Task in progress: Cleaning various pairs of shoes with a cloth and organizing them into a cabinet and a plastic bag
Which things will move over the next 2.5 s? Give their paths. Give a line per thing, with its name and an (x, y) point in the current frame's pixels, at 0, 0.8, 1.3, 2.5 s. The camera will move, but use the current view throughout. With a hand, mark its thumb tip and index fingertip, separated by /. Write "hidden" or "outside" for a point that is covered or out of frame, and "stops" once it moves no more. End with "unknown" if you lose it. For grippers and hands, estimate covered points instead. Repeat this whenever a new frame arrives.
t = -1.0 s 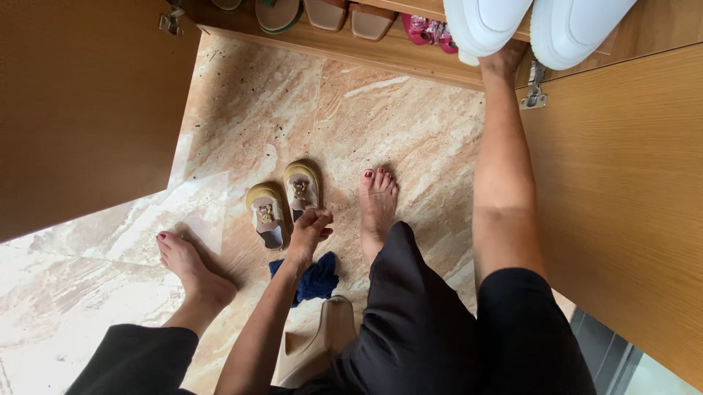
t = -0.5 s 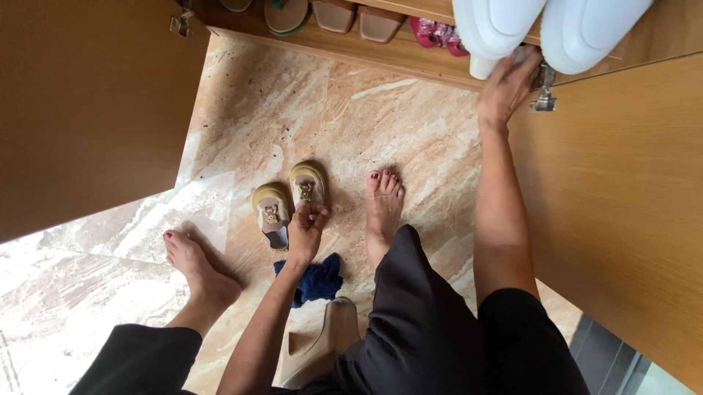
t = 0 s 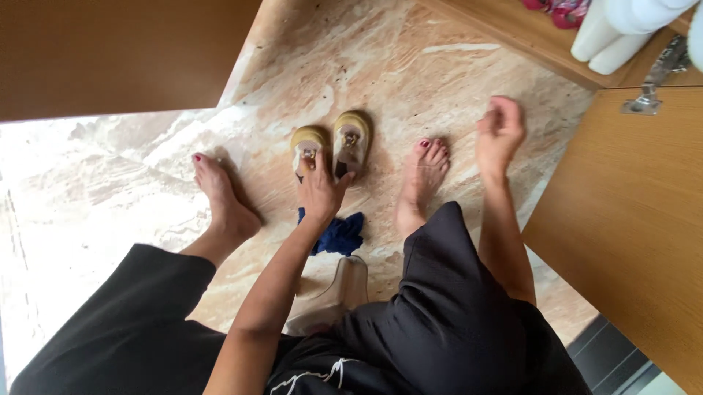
pair of beige shoes with tan soles: (331, 148) (309, 161) (325, 172) outside
left hand: (350, 174)/(319, 147) (311, 180)/(294, 172) (329, 183)/(329, 176) (365, 290)/(373, 280)
right hand: (488, 108)/(489, 99) (339, 163)/(329, 119) (341, 121)/(330, 107) (401, 358)/(375, 323)

